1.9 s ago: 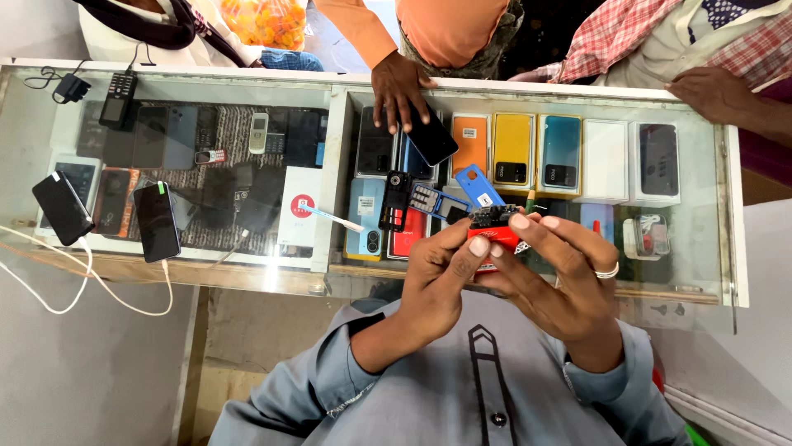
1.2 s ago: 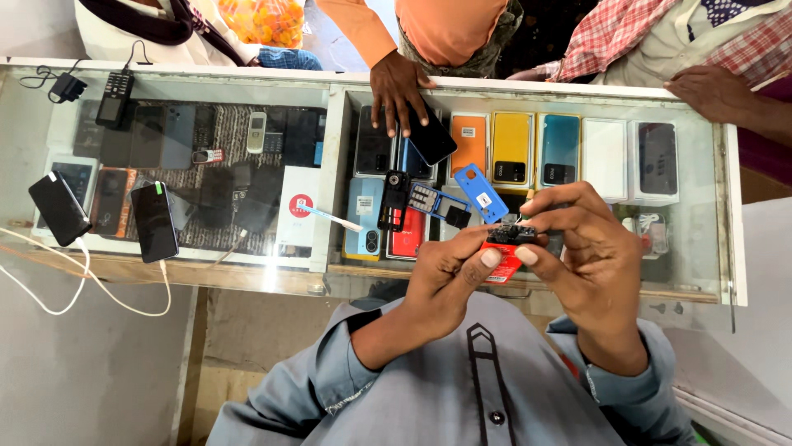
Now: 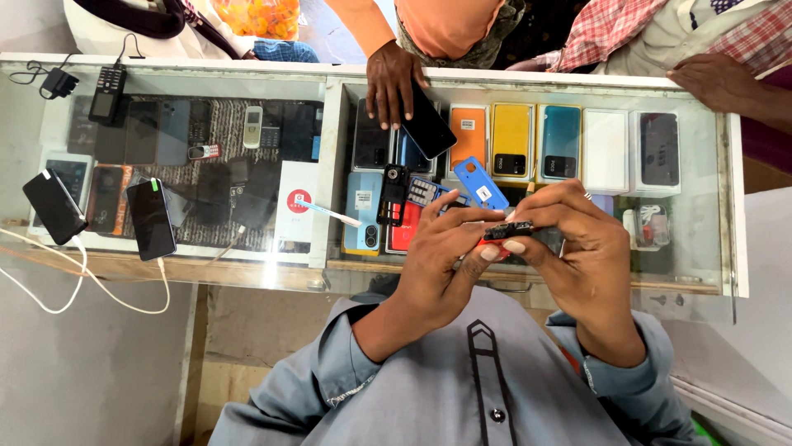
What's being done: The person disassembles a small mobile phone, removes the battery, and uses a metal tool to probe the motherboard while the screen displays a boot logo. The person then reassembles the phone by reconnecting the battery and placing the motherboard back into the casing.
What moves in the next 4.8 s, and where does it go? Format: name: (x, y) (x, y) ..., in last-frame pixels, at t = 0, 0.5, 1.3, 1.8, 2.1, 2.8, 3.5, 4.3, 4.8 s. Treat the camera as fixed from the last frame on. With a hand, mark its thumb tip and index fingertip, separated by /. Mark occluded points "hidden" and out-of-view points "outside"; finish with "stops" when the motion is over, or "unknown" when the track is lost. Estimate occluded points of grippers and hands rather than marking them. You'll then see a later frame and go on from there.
small phone motherboard with screen and red battery: (505, 234) (508, 232) (481, 251) (475, 243) (466, 231) (463, 232) (458, 225) (470, 220) (469, 220)
left hand: (499, 251)/(506, 236) (469, 243)/(462, 209) (468, 250)/(481, 247) (470, 257)/(468, 228) (470, 254)/(467, 212) (468, 256)/(460, 213) (466, 251)/(458, 207) (475, 249)/(465, 198) (477, 249)/(465, 197)
right hand: (503, 245)/(513, 225) (506, 239)/(519, 220) (485, 278)/(491, 261) (488, 270)/(487, 262) (510, 258)/(510, 227) (485, 245)/(474, 245) (551, 261)/(572, 241) (556, 242)/(562, 233) (529, 239)/(526, 232)

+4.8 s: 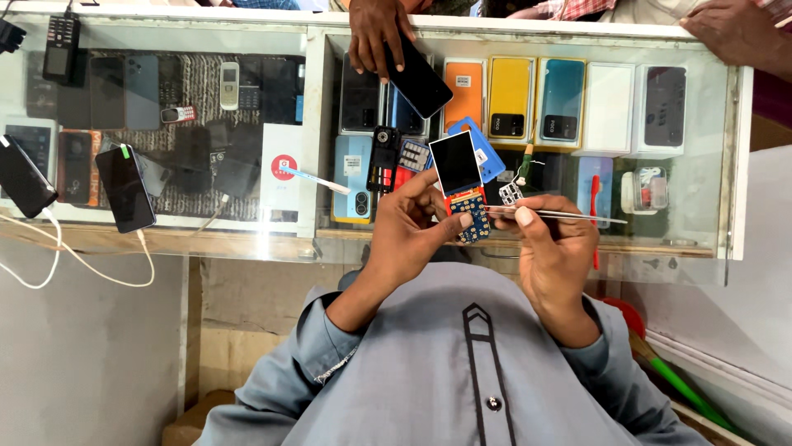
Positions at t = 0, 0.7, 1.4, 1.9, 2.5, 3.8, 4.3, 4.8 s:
metal tweezers: (557, 214) (559, 215) (561, 213) (562, 214) (561, 215) (576, 211) (535, 223) (523, 228)
left hand: (469, 221)/(457, 164) (473, 219)/(460, 165) (473, 220)/(458, 163) (474, 220)/(458, 163) (475, 222)/(458, 163) (465, 219)/(457, 183) (466, 218)/(458, 180) (480, 205)/(469, 171)
right hand: (524, 209)/(521, 201) (525, 208)/(522, 200) (524, 205)/(523, 200) (524, 205)/(523, 200) (525, 207)/(524, 200) (542, 197)/(536, 195) (501, 217)/(500, 208) (488, 226)/(484, 221)

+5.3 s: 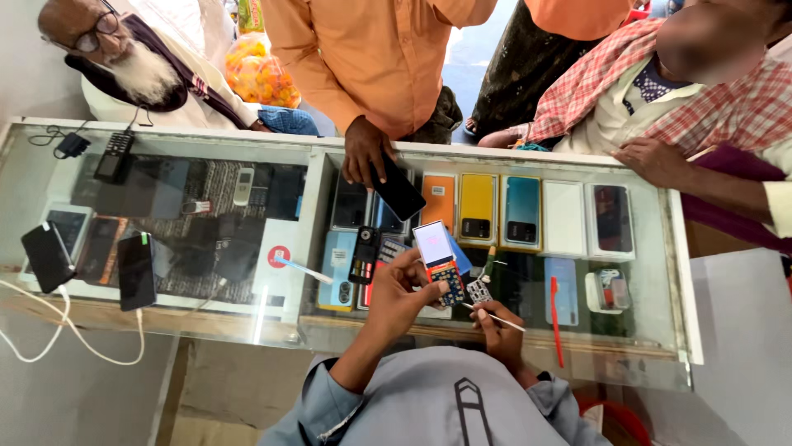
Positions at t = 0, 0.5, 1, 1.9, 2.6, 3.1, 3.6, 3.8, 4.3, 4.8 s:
metal tweezers: (494, 317) (498, 328) (500, 322) (513, 314) (482, 326) (484, 330) (522, 326) (510, 328) (506, 328) (502, 332)
right hand: (482, 311)/(476, 308) (484, 313)/(481, 308) (490, 310)/(489, 305) (503, 313)/(505, 305) (466, 314)/(469, 306) (471, 317)/(474, 313) (522, 331)/(510, 307) (520, 330)/(502, 312) (491, 317)/(496, 304) (485, 321)/(493, 303)

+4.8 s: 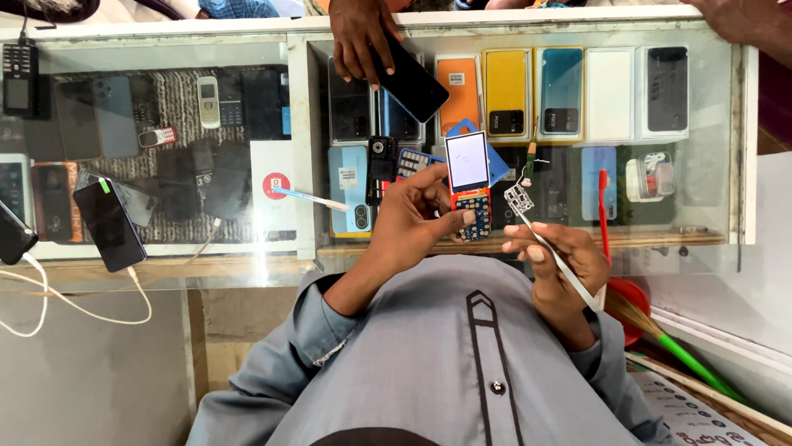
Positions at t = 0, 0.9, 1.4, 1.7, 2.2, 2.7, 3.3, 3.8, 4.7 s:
metal tweezers: (558, 259) (571, 242) (558, 254) (531, 264) (525, 264) (525, 264) (531, 263) (531, 258) (523, 269)
left hand: (474, 216)/(469, 169) (471, 219)/(469, 175) (467, 217)/(463, 167) (467, 218)/(465, 172) (468, 218)/(465, 175) (470, 219)/(469, 179) (463, 213)/(461, 174) (459, 209)/(455, 166) (464, 214)/(460, 172)
right hand: (537, 249)/(543, 225) (570, 230)/(548, 207) (536, 246)/(542, 224) (495, 257)/(502, 243) (488, 250)/(494, 243) (486, 250)/(492, 242) (500, 245)/(505, 236) (500, 241)/(507, 232) (491, 252)/(499, 243)

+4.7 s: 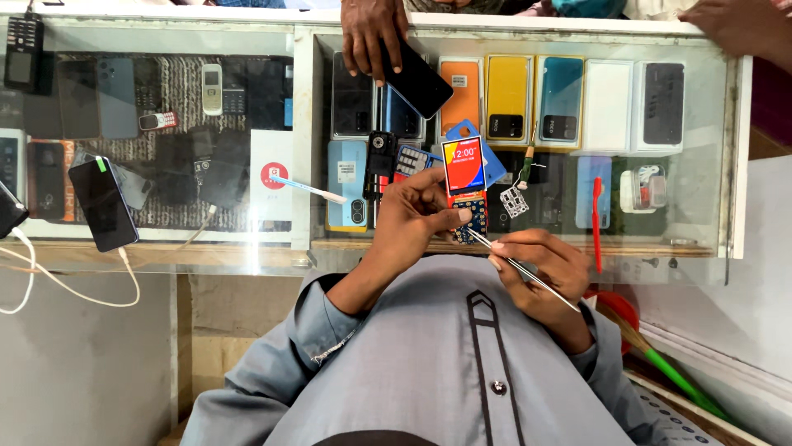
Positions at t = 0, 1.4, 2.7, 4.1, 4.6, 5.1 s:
metal tweezers: (525, 271) (529, 264) (526, 263) (528, 265) (532, 259) (533, 254)
right hand: (494, 253)/(502, 244) (500, 245)/(507, 237) (497, 247)/(504, 238) (500, 248)/(507, 241) (503, 243)/(511, 234) (507, 236)/(514, 227)

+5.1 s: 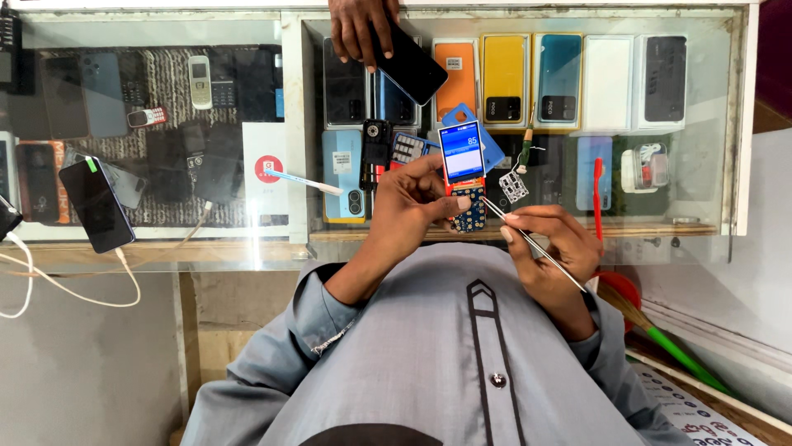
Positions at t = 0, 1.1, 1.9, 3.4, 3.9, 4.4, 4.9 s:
metal tweezers: (533, 244) (519, 256) (514, 253) (514, 254) (518, 255) (534, 243) (535, 244)
right hand: (506, 226)/(514, 217) (487, 241)/(493, 233) (484, 238)/(490, 230) (485, 241)/(491, 236) (487, 238)/(495, 232) (506, 222)/(514, 215) (506, 225)/(515, 217)

